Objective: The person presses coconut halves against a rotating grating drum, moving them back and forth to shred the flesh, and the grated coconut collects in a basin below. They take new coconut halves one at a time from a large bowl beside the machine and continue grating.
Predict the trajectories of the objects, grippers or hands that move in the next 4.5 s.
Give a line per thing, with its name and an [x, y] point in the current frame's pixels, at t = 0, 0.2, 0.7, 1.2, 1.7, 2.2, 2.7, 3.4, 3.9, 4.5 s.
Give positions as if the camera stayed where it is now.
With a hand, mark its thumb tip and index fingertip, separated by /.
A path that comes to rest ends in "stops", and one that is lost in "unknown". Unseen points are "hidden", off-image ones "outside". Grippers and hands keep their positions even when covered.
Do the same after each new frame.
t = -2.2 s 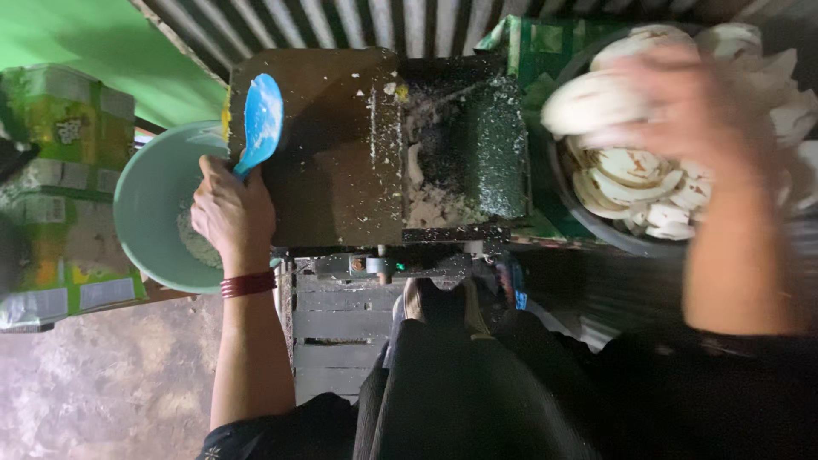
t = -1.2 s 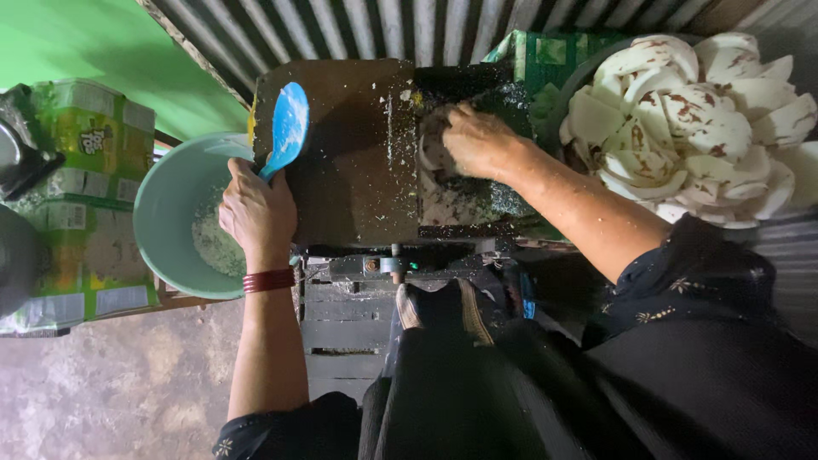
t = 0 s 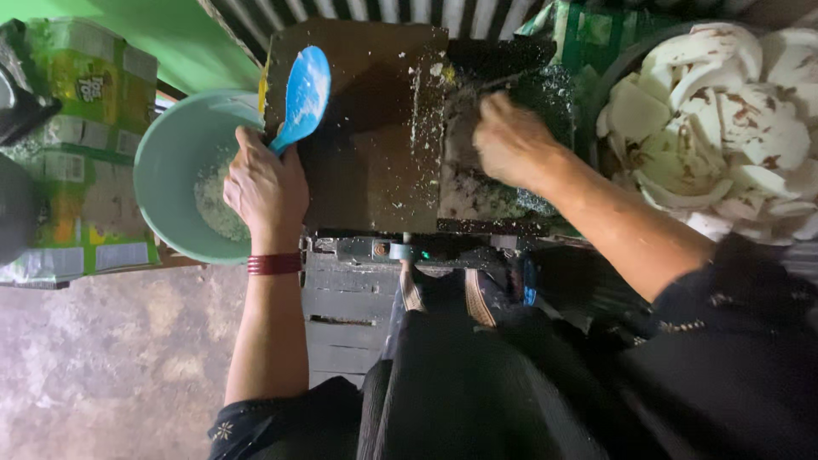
white coconut piece: [469, 138] [506, 187] [464, 175] [460, 168] [462, 159] [461, 168] stops
right hand: [495, 156]/[499, 139] [516, 204]/[502, 165] [489, 196]/[492, 183] [491, 175]/[487, 161] [489, 172]/[490, 170] [483, 172]/[472, 152] [489, 175]/[489, 171] [475, 175]/[475, 176] [485, 169]/[485, 172] [485, 172]/[482, 177]

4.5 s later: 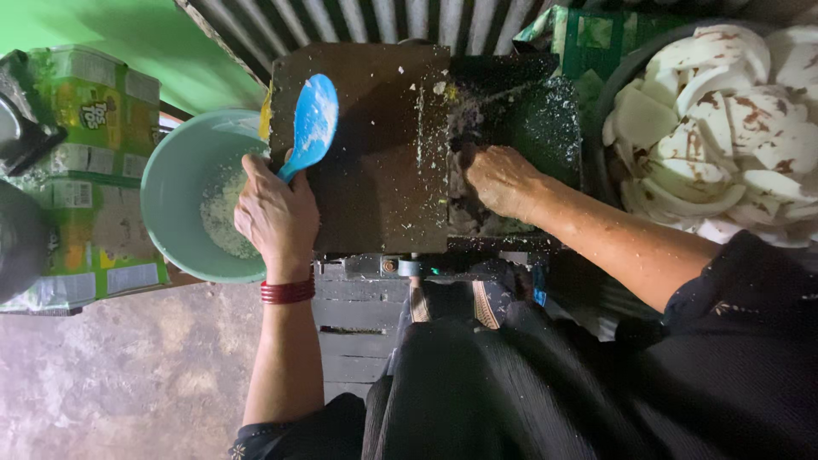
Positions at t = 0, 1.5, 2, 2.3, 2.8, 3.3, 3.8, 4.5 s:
blue plastic spoon: [314, 125] [302, 123] [291, 122] [287, 122] [298, 110] [304, 116] stops
white coconut piece: hidden hidden [800, 149] outside [478, 137] [470, 148] [478, 147] [474, 154]
right hand: [489, 178]/[486, 182] [470, 168]/[470, 174] [741, 171]/[795, 111] [795, 141]/outside [502, 160]/[489, 103] [486, 172]/[499, 151] [496, 173]/[495, 141] [500, 176]/[495, 142]

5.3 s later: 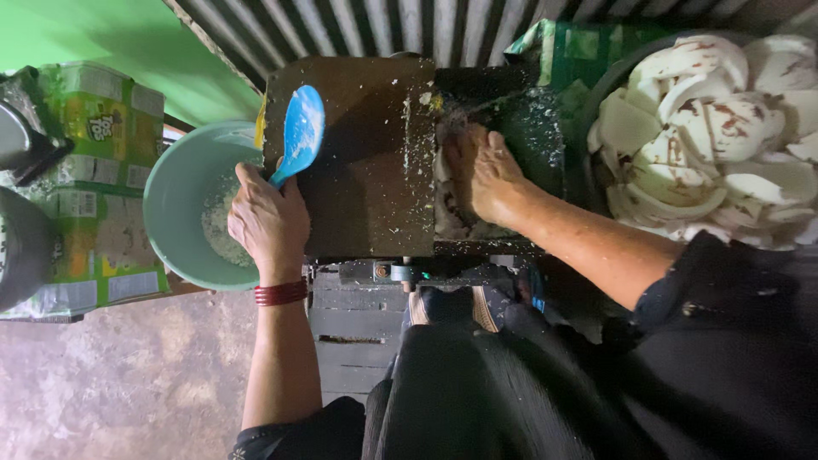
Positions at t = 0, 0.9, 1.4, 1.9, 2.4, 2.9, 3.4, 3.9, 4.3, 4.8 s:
white coconut piece: [450, 172] [461, 158] [459, 164] [461, 177] [456, 182] [457, 162] [457, 168] [456, 164] [457, 172] [452, 173]
right hand: [474, 188]/[458, 158] [484, 178]/[492, 178] [484, 181]/[486, 178] [483, 193]/[485, 190] [478, 195]/[478, 195] [487, 175]/[488, 174] [481, 177]/[482, 180] [479, 171]/[482, 173] [483, 181]/[483, 183] [475, 179]/[474, 182]

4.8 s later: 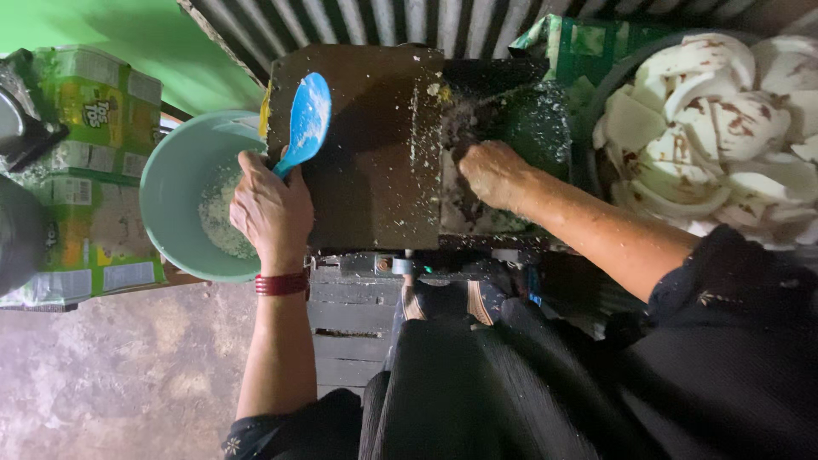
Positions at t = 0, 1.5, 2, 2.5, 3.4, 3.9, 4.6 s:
blue plastic spoon: [308, 123] [292, 124] [284, 123] [294, 113] [301, 113] stops
nested white coconut pieces: hidden [654, 175] [687, 181] [542, 149] [465, 175] [466, 171] [460, 168]
left hand: [290, 151]/[265, 167] [282, 165]/[258, 170] [277, 163]/[252, 168] [285, 150]/[255, 159] stops
right hand: [477, 174]/[475, 178] [628, 185]/[629, 167] [706, 206]/[703, 177] [569, 153]/[581, 106] [488, 191]/[479, 154] [501, 190]/[499, 170] [492, 191]/[494, 179]

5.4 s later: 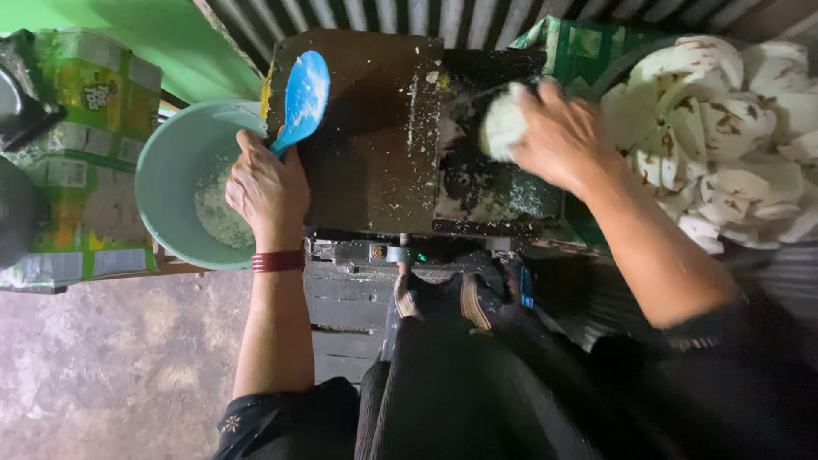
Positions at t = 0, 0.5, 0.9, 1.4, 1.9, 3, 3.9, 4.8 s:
nested white coconut pieces: [506, 124] [456, 158] [481, 160] [451, 163] [453, 157] [454, 157] [453, 161] [456, 178]
right hand: [509, 165]/[515, 97] [478, 174]/[472, 161] [495, 177]/[488, 121] [475, 171]/[469, 158] [480, 173]/[482, 170] [482, 165]/[482, 166] [473, 172]/[473, 178] [467, 183]/[469, 187]

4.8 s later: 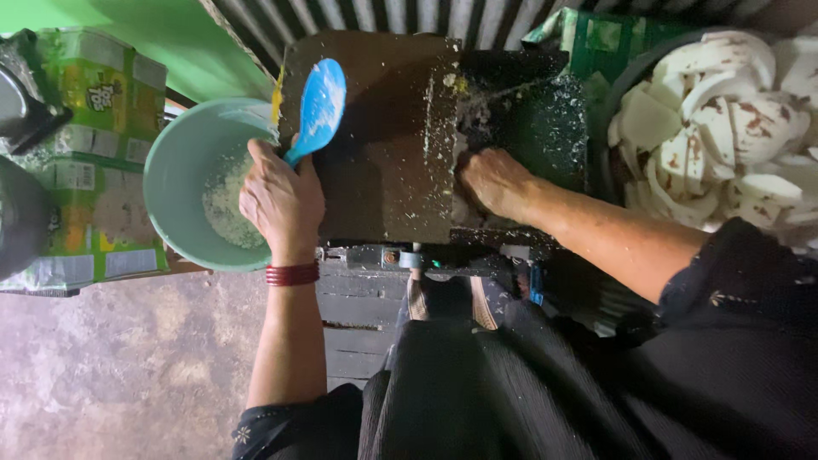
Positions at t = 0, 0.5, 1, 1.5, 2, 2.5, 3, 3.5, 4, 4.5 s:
blue plastic spoon: [321, 111] [310, 103] [306, 106] [313, 110] [304, 114] [296, 109] [299, 100] [309, 95] [308, 105] [314, 108]
brown-flecked white coconut half: [766, 130] [766, 130] [766, 130] [766, 130] [766, 130] [747, 129] [730, 74] [477, 142] [476, 155] [474, 169]
left hand: [300, 139]/[274, 158] [296, 137]/[270, 153] [296, 145]/[267, 151] [299, 144]/[271, 155] [295, 154]/[264, 159] [288, 148]/[262, 155] [291, 136]/[261, 148] [296, 138]/[265, 143] [297, 143]/[267, 152] [298, 142]/[269, 156]
right hand: [479, 181]/[481, 186] [484, 193]/[486, 181] [488, 128]/[488, 123] [485, 129]/[486, 131] [467, 138]/[472, 141] [764, 145]/[784, 96] [744, 128]/[779, 42] [485, 162]/[489, 100] [488, 180]/[484, 124] [493, 186]/[491, 149]

